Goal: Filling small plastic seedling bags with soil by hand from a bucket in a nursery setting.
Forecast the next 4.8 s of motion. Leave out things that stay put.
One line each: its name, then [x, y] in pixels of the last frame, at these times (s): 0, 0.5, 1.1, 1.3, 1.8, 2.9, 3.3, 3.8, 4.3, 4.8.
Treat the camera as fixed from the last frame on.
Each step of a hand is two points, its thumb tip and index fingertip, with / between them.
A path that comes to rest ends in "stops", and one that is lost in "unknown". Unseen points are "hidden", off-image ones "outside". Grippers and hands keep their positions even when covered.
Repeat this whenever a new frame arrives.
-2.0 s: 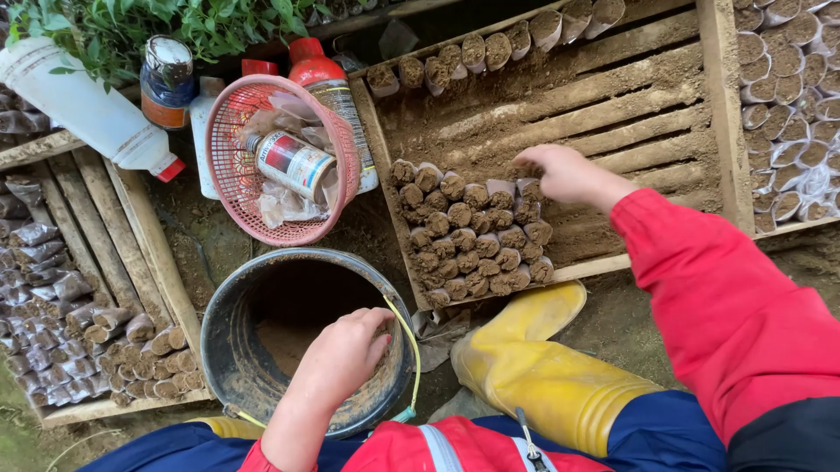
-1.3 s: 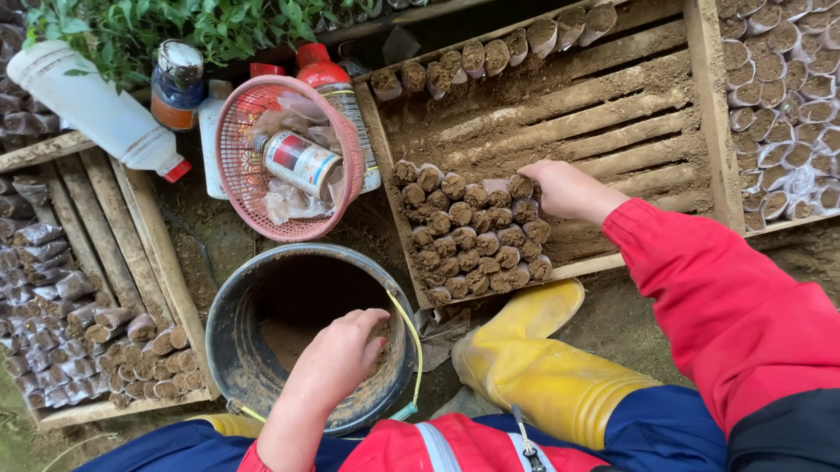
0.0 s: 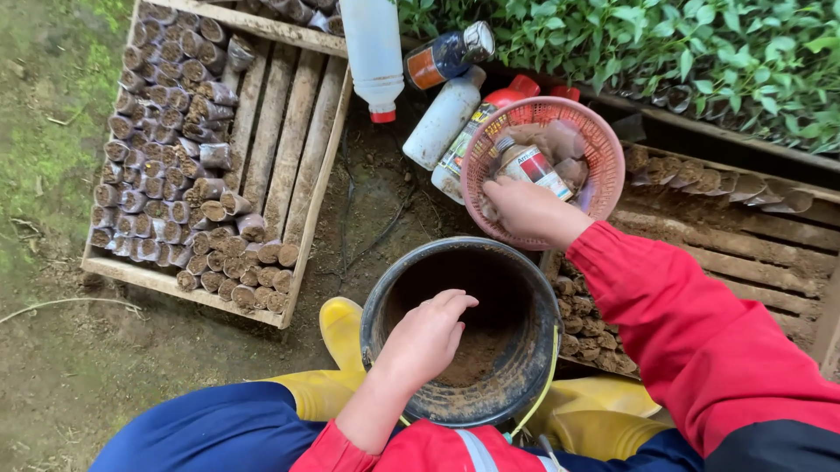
bunch of empty clear plastic bags: [493, 207] [538, 199] [492, 325] [475, 339] [475, 339] hidden hidden hidden hidden hidden
left hand: [458, 326]/[472, 304] [463, 302]/[470, 267] [460, 289]/[464, 264] [463, 300]/[466, 271] [468, 300]/[470, 269] [460, 286]/[465, 282] [461, 286]/[464, 285] [463, 294]/[466, 297] [468, 300]/[470, 290] [469, 305]/[474, 283]
right hand: [508, 212]/[495, 199] [541, 203]/[534, 190] [504, 313]/[504, 267] [511, 296]/[508, 264] [494, 290]/[492, 282] [474, 333]/[502, 309] [468, 312]/[467, 304] [518, 232]/[521, 274] [521, 242]/[522, 287] [505, 239]/[497, 246]

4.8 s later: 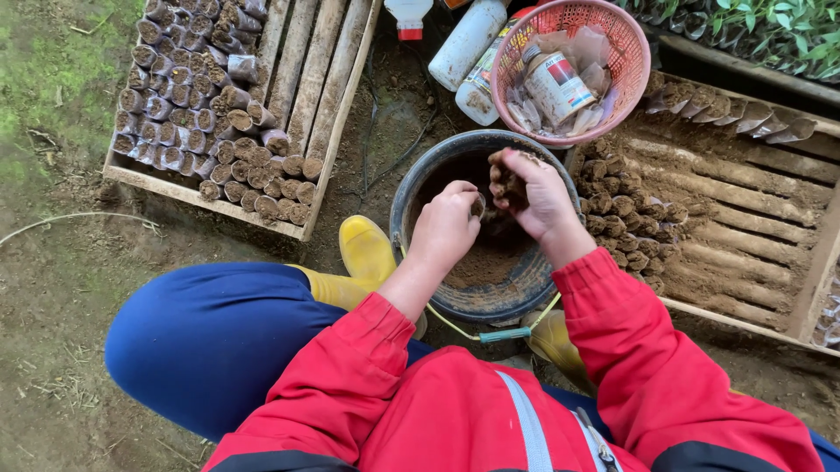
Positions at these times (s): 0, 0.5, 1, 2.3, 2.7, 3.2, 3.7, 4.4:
small plastic seedling bag: [478, 206] [476, 200] [481, 208] [483, 200] [482, 196] [474, 191] [463, 196] [481, 209]
left hand: [472, 220]/[476, 202] [462, 212]/[473, 201] [480, 216]/[488, 200] [475, 206]/[483, 179] [476, 211]/[483, 159] [482, 203]/[480, 175] [475, 209]/[473, 181] [483, 226]/[483, 203]
right hand: [510, 149]/[501, 159] [483, 205]/[485, 189] [528, 141]/[527, 176] [487, 167]/[478, 170] [499, 207]/[476, 143] [499, 173]/[488, 150] [489, 279]/[480, 271] [508, 149]/[501, 149]

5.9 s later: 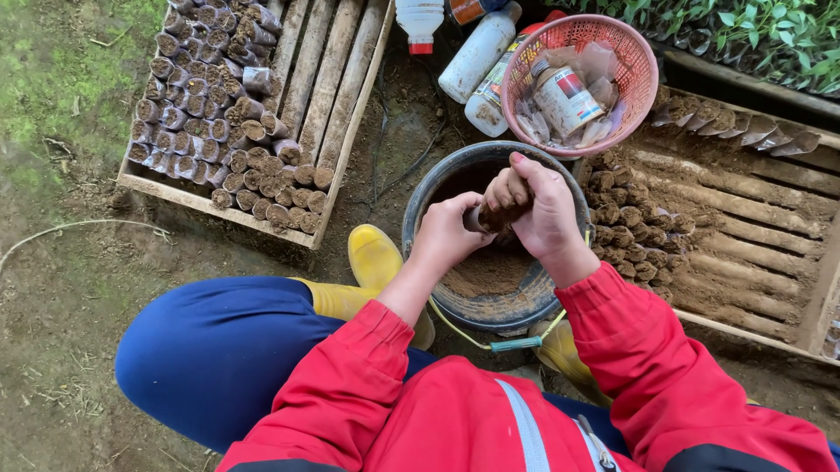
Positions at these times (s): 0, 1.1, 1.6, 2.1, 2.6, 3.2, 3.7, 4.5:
small plastic seedling bag: [478, 219] [469, 210] [470, 210] [477, 215] [467, 217] [483, 231] [714, 233] [679, 225]
left hand: [487, 236]/[486, 211] [477, 225]/[481, 197] [478, 223]/[480, 196] [482, 231]/[478, 206] [474, 227]/[474, 204] [486, 252]/[484, 205] [514, 260]/[523, 223] [524, 254]/[531, 225]
right hand: [518, 154]/[529, 202] [530, 210]/[484, 213] [499, 279]/[487, 271] [506, 222]/[497, 199] [518, 243]/[467, 179] [500, 254]/[487, 230] [713, 255]/[718, 232] [680, 238]/[677, 226]

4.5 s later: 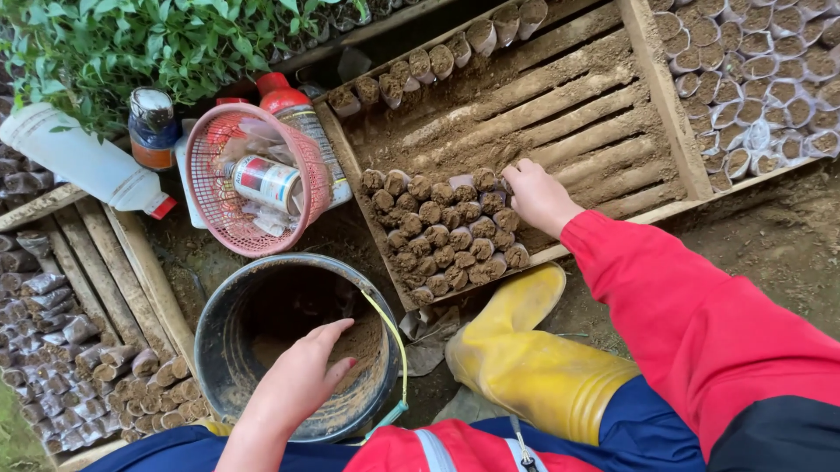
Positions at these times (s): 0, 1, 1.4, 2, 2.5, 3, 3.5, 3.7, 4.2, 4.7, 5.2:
small plastic seedling bag: [508, 186] [490, 207] [490, 207] [490, 207] [490, 207] hidden hidden hidden hidden hidden hidden
small plastic seedling bag: hidden hidden hidden [309, 334] [309, 329] [309, 327] [302, 327] [293, 331] [268, 316] [277, 324] [312, 323]
left hand: [348, 365]/[347, 324] [328, 389]/[322, 343] [327, 382]/[317, 349] [285, 344]/[288, 332] [295, 337]/[294, 326] [290, 337]/[291, 326] [288, 333]/[291, 331] [296, 338]/[293, 326] [244, 355]/[255, 353] [270, 338]/[283, 321] [305, 331]/[304, 325]
right hand: [520, 194]/[512, 183] [400, 307]/[377, 311] [387, 287]/[388, 289] [332, 330]/[320, 331] [329, 335]/[313, 319] [302, 316]/[294, 313] [317, 326]/[300, 304] [305, 338]/[288, 320] [296, 296]/[298, 287] [390, 344]/[387, 332] [304, 282]/[316, 297]

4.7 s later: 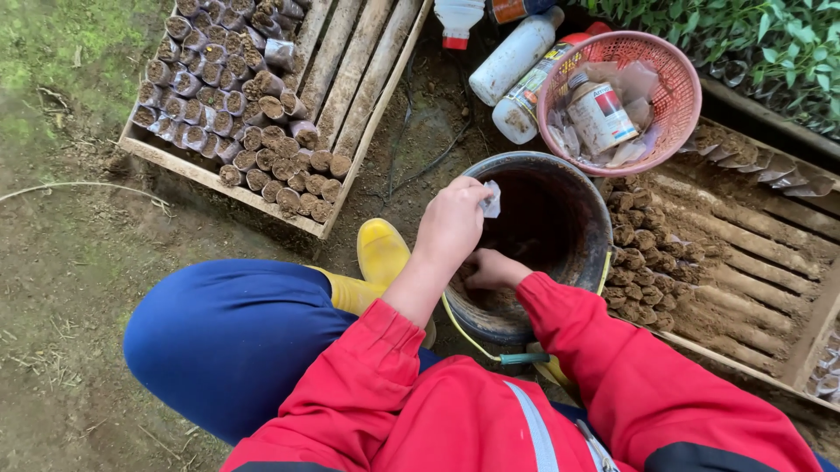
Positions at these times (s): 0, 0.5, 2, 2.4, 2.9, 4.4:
small plastic seedling bag: [490, 199] [494, 222] [509, 233] [509, 229] [514, 232] [510, 218]
left hand: [474, 204]/[491, 201] [483, 222]/[485, 218] [506, 240]/[510, 223] [500, 238]/[510, 222] [511, 245]/[516, 227] [517, 233]/[526, 211]
right hand: [468, 287]/[463, 276] [541, 190]/[525, 208] [546, 190]/[543, 195] [521, 224]/[526, 210] [584, 181]/[572, 224] [519, 214]/[524, 197]

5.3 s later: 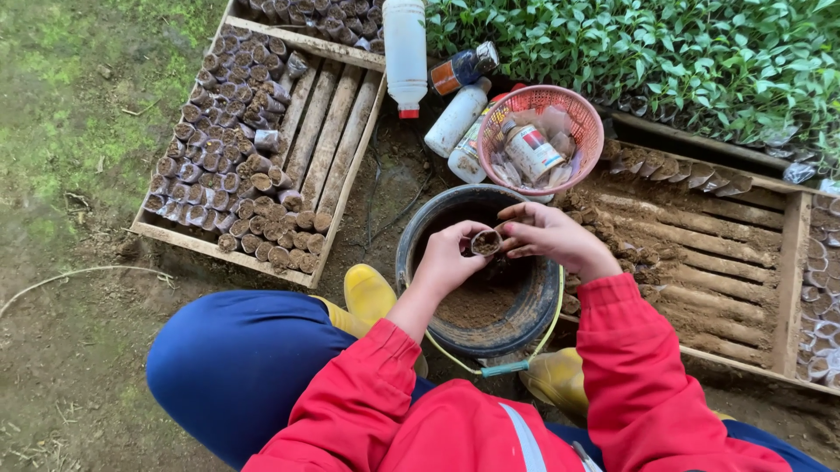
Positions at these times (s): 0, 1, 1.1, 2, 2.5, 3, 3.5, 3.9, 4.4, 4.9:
small plastic seedling bag: [484, 243] [469, 241] [474, 242] [475, 249] [480, 248] [473, 242] [468, 241] stops
left hand: [489, 260]/[490, 235] [470, 256]/[474, 234] [473, 254]/[478, 235] [476, 260]/[484, 236] [480, 263]/[482, 239] [476, 258]/[478, 232] [478, 259]/[478, 230] [474, 259]/[477, 233] [463, 260]/[468, 234] [466, 257]/[459, 223]
right hand: [507, 227]/[501, 215] [504, 200]/[498, 214] [516, 187]/[509, 206] [475, 250]/[484, 236] [498, 192]/[497, 215] [509, 186]/[491, 198] [475, 318]/[467, 309] [497, 254]/[489, 240] [489, 258]/[457, 210] [489, 250]/[464, 199]

